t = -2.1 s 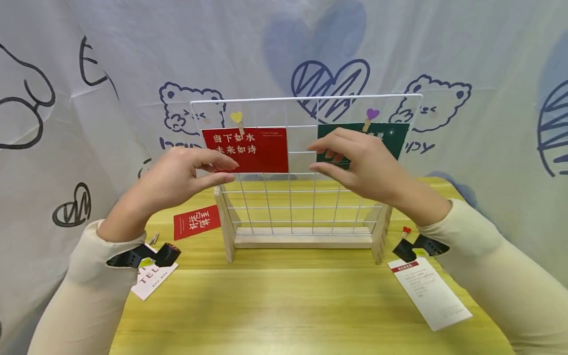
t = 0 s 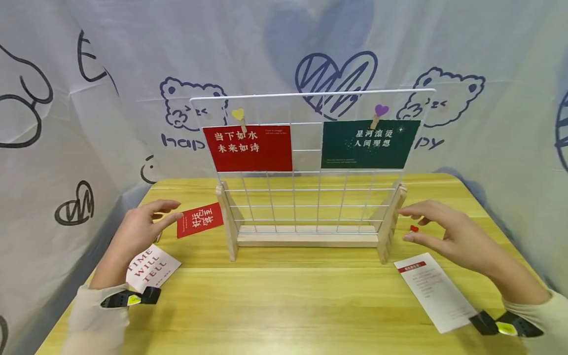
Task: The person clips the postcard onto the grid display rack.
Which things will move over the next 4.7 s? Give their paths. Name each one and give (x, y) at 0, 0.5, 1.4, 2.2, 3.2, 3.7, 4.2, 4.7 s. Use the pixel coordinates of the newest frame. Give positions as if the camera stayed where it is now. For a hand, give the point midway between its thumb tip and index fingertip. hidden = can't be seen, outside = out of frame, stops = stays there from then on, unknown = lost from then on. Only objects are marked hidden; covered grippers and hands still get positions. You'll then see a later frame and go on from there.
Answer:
blue heart clothespin: (159, 237) (159, 237) hidden hidden (157, 236) (157, 234) (154, 230) (148, 220)
left hand: (184, 207) (180, 210) (174, 217) (166, 225) (168, 231) (166, 231) (164, 227) (158, 215)
right hand: (395, 224) (401, 240) (405, 254) (409, 258) (410, 262) (412, 264) (412, 264) (417, 271)

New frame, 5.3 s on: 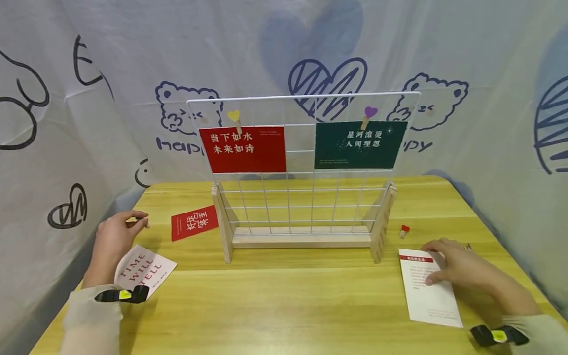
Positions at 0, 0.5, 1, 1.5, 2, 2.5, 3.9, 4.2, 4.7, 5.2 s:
white postcard with red header stripe: (429, 287) (430, 283) (438, 282) (436, 278) (430, 266) (413, 249) (371, 224) (364, 217) (357, 212) (353, 210)
blue heart clothespin: (143, 222) (146, 213) (162, 207) (182, 203) (198, 197) (226, 198) (299, 189) (312, 185) (328, 185) (338, 185)
left hand: (154, 217) (155, 208) (170, 202) (190, 201) (205, 196) (232, 197) (301, 190) (312, 185) (327, 185) (337, 186)
right hand: (413, 261) (417, 253) (421, 242) (422, 238) (419, 229) (410, 217) (375, 200) (368, 198) (361, 194) (357, 192)

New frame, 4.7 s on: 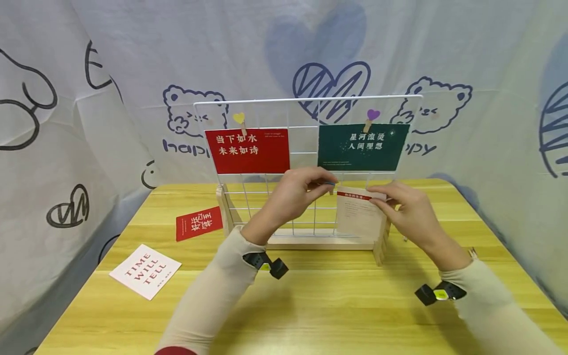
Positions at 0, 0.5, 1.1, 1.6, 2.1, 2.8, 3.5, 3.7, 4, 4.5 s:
blue heart clothespin: (331, 186) (341, 187) (350, 186) hidden hidden (359, 192) stops
left hand: (330, 187) (340, 187) (350, 186) (357, 184) (359, 183) (357, 185) (357, 184) (357, 184) (355, 185) (350, 193)

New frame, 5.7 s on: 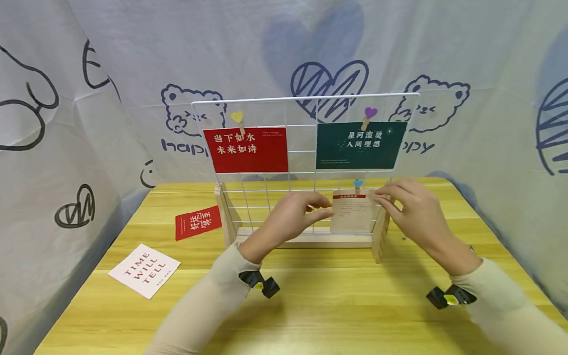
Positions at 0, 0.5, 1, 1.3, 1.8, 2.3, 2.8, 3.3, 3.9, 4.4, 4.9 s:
left hand: (328, 210) (310, 219) (286, 226) (271, 229) (243, 234) (216, 235) (194, 235) (180, 239) (164, 245) (153, 250) (150, 252)
right hand: (370, 198) (382, 199) (397, 197) (400, 198) (399, 203) (397, 211) (393, 219) (393, 224) stops

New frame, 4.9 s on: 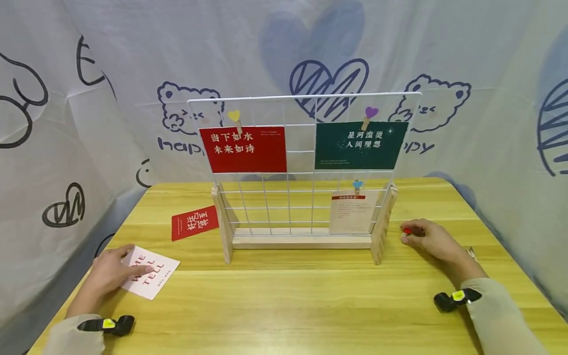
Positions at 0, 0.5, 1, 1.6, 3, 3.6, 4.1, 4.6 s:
white TIME WILL TELL postcard: (145, 271) (145, 271) (149, 267) (151, 261) (176, 257) (197, 244) (218, 236) (235, 233)
red heart clothespin: (406, 231) (407, 233) (410, 232) (413, 230) (416, 222) (420, 217) (420, 212) (419, 207)
left hand: (146, 252) (148, 251) (150, 251) (144, 246) (172, 228) (191, 219) (214, 212) (231, 209)
right hand: (393, 229) (392, 231) (394, 231) (398, 228) (405, 220) (409, 214) (409, 208) (410, 205)

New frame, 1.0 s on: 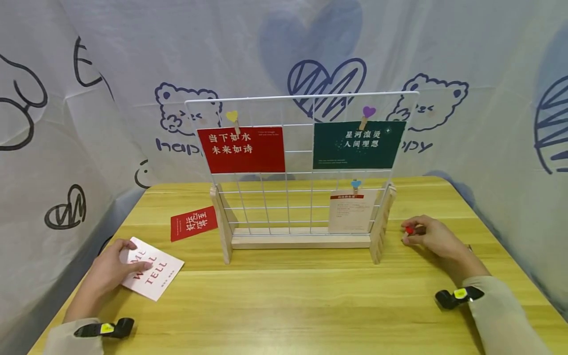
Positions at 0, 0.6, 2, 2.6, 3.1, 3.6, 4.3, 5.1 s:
white TIME WILL TELL postcard: (148, 268) (149, 262) (175, 257) (196, 244) (217, 236) (234, 233) (255, 230) (279, 223)
red heart clothespin: (408, 231) (411, 229) (415, 221) (418, 216) (418, 211) (417, 206) (405, 203) (378, 205)
left hand: (149, 252) (142, 247) (171, 229) (190, 220) (212, 212) (229, 209) (253, 206) (276, 200)
right hand: (393, 230) (396, 227) (404, 219) (407, 213) (407, 207) (408, 204) (396, 202) (371, 201)

